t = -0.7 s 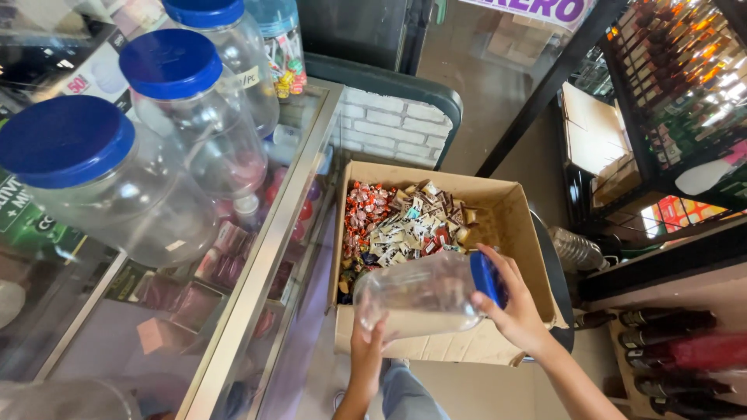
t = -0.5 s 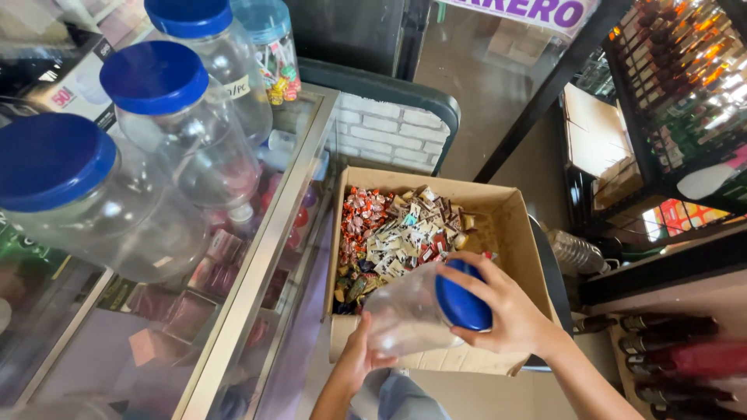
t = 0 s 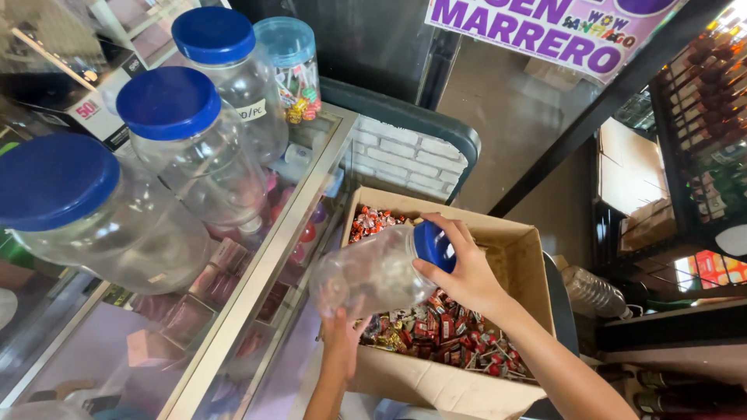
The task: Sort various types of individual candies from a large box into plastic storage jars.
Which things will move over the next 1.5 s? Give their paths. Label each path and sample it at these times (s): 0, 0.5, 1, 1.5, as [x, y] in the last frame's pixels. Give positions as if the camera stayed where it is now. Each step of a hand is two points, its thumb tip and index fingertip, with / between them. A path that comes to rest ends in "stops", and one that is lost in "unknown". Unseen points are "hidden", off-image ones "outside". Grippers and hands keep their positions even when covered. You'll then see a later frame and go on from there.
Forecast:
clear plastic jar: [368, 275] [358, 270] [384, 291] [424, 306]
blue jar lid: [435, 246] [446, 240] [405, 236] [405, 236]
left hand: [337, 301]/[334, 282] [339, 282]/[358, 279] [338, 289]/[370, 294] [382, 293]/[378, 298]
right hand: [414, 268]/[420, 213] [435, 281]/[430, 212] [437, 220]/[433, 217] [463, 282]/[449, 265]

